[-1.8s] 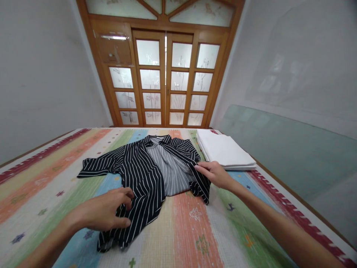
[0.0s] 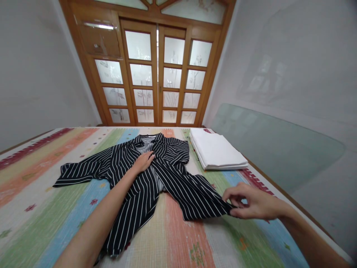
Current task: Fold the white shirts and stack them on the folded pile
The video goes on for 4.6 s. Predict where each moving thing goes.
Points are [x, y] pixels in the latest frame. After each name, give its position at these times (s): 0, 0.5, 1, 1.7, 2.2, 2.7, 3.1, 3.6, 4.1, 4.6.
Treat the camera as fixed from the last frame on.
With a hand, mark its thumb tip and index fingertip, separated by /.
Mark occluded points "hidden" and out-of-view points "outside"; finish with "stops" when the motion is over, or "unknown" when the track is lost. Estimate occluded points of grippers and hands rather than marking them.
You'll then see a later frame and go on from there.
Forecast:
black shirt with white stripes: [153, 177] [155, 179] [155, 178] [152, 181] [147, 183] [150, 180] [151, 191] [150, 190] [149, 186] [147, 182]
left hand: [154, 155]/[153, 152] [151, 158]/[153, 150] [152, 158]/[153, 152] [104, 225]/[106, 225] [93, 228]/[100, 219] [74, 191]/[77, 187] [75, 264]/[115, 231] outside [109, 174]/[106, 169] [84, 172]/[82, 166]
right hand: [230, 213]/[223, 210] [231, 222]/[216, 215] [233, 244]/[218, 231] [225, 226]/[201, 214] [204, 187]/[197, 181] [232, 184]/[220, 180] [226, 225]/[195, 212] [169, 206]/[169, 204] [150, 156]/[150, 156] [138, 151]/[140, 146]

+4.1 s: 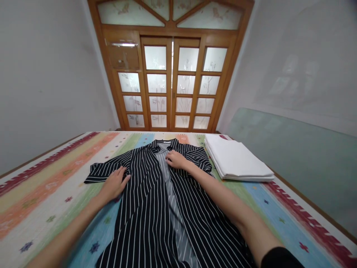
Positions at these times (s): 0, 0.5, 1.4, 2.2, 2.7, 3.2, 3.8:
left hand: [129, 175]/[127, 170] [109, 171]/[107, 166] unknown
right hand: [166, 161]/[166, 160] [154, 154]/[156, 150] [171, 148]/[168, 145] [167, 166]/[166, 165] [166, 178]/[169, 173] [170, 172]/[172, 171] [164, 172]/[167, 170]

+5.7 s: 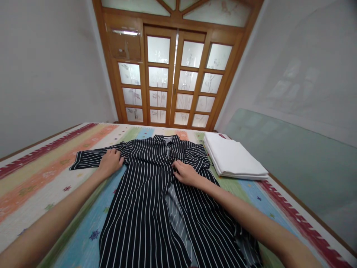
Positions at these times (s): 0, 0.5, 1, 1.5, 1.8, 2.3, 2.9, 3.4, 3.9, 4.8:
black shirt with white stripes: [165, 184] [165, 184] [168, 185] [169, 187] [169, 188] [169, 191] [171, 190] [173, 191] [170, 187] [166, 180]
left hand: [124, 157]/[120, 157] [132, 168]/[130, 170] [127, 196]/[127, 178] [115, 218]/[126, 205] [112, 203]/[111, 193] [168, 192]/[161, 194] [172, 177]/[166, 184] [170, 182]/[168, 182] [172, 153]/[170, 150] [168, 149]/[170, 147]
right hand: [175, 173]/[172, 168] [177, 189]/[179, 190] [181, 193]/[179, 193] [190, 236]/[185, 224] [194, 245]/[179, 242] [187, 236]/[187, 230] [187, 231]/[185, 229] [191, 229]/[188, 229] [173, 259]/[161, 242] [192, 163]/[195, 160]

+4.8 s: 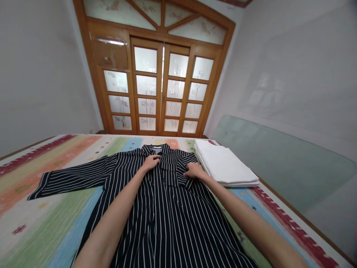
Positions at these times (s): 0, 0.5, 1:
right hand: [184, 175]/[187, 171] [210, 152]/[212, 148] unknown

